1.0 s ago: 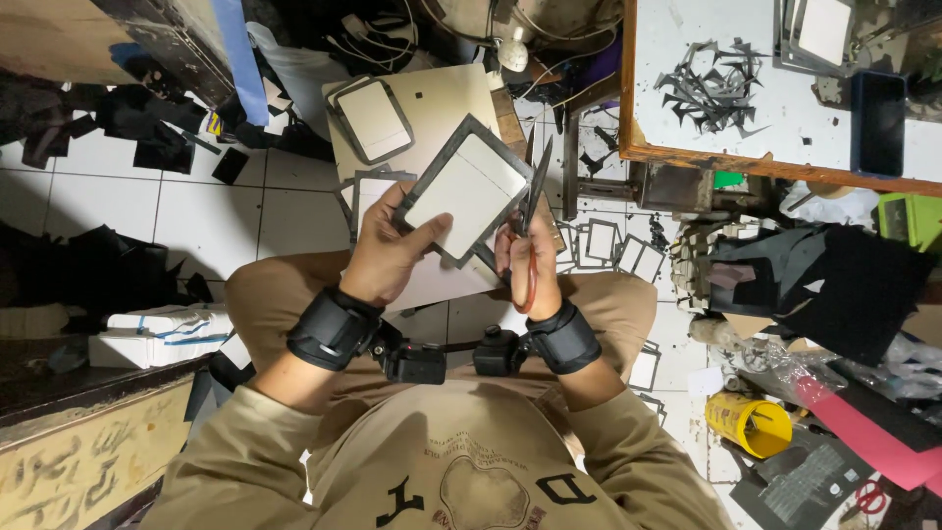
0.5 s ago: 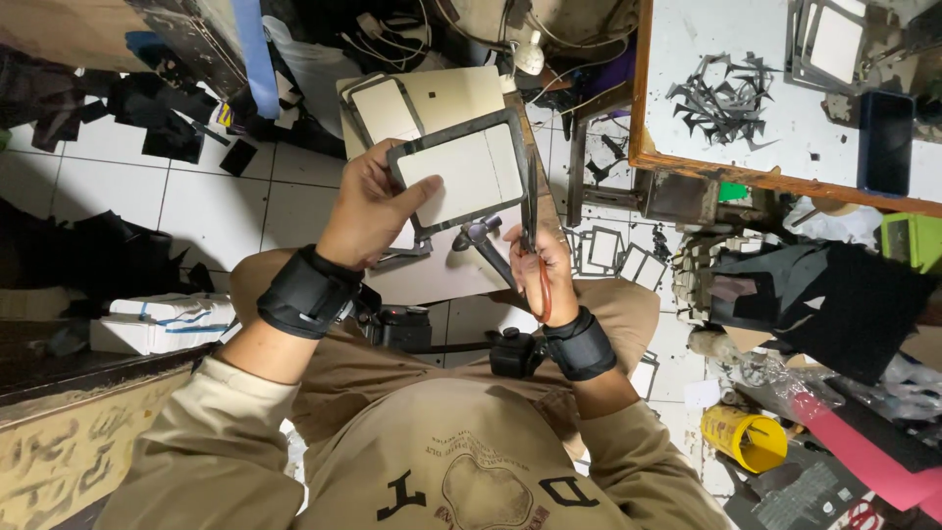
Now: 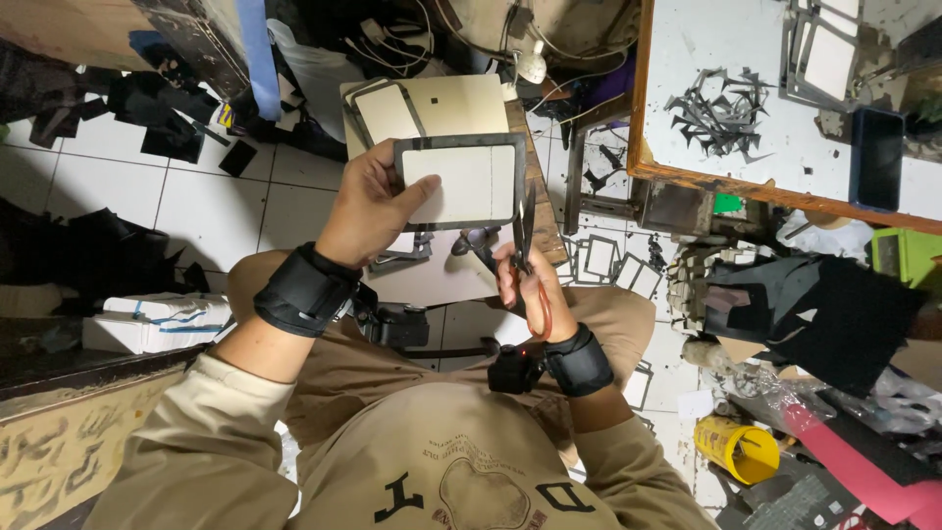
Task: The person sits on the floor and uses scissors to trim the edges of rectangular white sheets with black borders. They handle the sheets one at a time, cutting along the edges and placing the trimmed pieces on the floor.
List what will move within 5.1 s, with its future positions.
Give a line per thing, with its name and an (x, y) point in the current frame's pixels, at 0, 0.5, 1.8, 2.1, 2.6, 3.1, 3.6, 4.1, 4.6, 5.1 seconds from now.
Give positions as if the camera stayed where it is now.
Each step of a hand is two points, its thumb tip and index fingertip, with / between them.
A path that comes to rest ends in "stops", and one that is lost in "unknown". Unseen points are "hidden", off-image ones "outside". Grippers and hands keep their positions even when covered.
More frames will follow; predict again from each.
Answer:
white sheet with black border: (459, 181) (465, 197) (458, 218) (451, 207) (452, 195) (472, 232) (462, 219) (462, 223) (449, 211) (438, 228)
scissors with red-orange handles: (525, 258) (520, 254) (525, 249) (522, 256) (524, 262) (529, 231) (514, 238) (514, 240) (523, 253) (521, 257)
left hand: (436, 181)/(438, 159) (438, 196)/(439, 178) (435, 212)/(422, 206) (434, 196)/(440, 176) (448, 174)/(443, 158) (484, 218)/(479, 182) (454, 209)/(459, 187) (454, 214)/(457, 195) (451, 200)/(448, 189) (459, 210)/(457, 186)
right hand: (530, 277)/(497, 255) (519, 258)/(495, 248) (523, 260)/(499, 238) (523, 265)/(497, 256) (523, 280)/(501, 265) (495, 250)/(507, 223) (510, 246)/(502, 250) (507, 251)/(503, 246) (517, 261)/(501, 256) (513, 264)/(498, 257)

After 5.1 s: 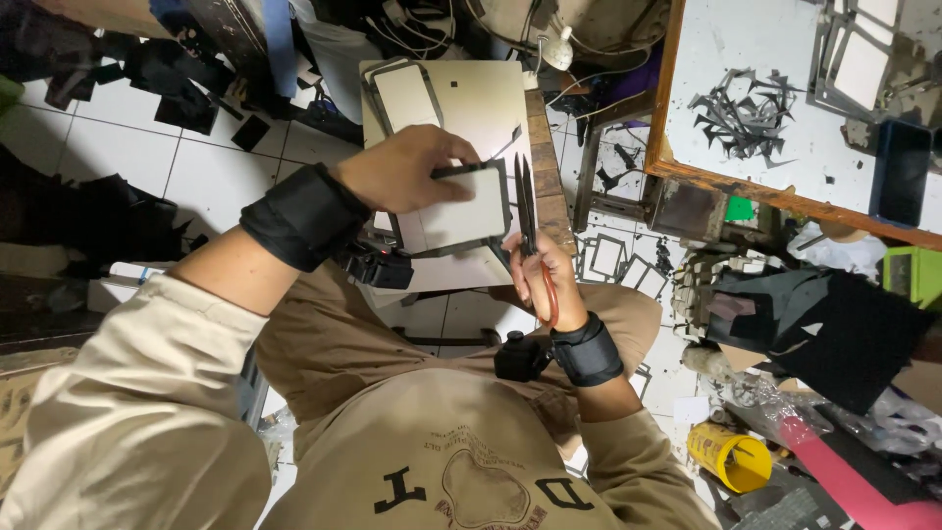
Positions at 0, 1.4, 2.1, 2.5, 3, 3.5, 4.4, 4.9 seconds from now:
white sheet with black border: (450, 208) (462, 239) (436, 155) (393, 92) stops
scissors with red-orange handles: (530, 246) (547, 258) (561, 255) (551, 261) (526, 262) (558, 271) (543, 264) (541, 263)
left hand: (471, 193)/(471, 169) (468, 235)/(470, 215) (425, 169)/(421, 159) (405, 103)/(366, 68) (517, 225)/(522, 220) (491, 134)/(472, 110) (401, 211)/(397, 151) (399, 212)/(396, 154)
right hand: (521, 253)/(507, 245) (543, 276)/(534, 269) (568, 264)/(542, 266) (561, 273)/(530, 273) (561, 271)/(499, 272) (593, 282)/(526, 279) (566, 271)/(515, 267) (558, 268)/(514, 263)

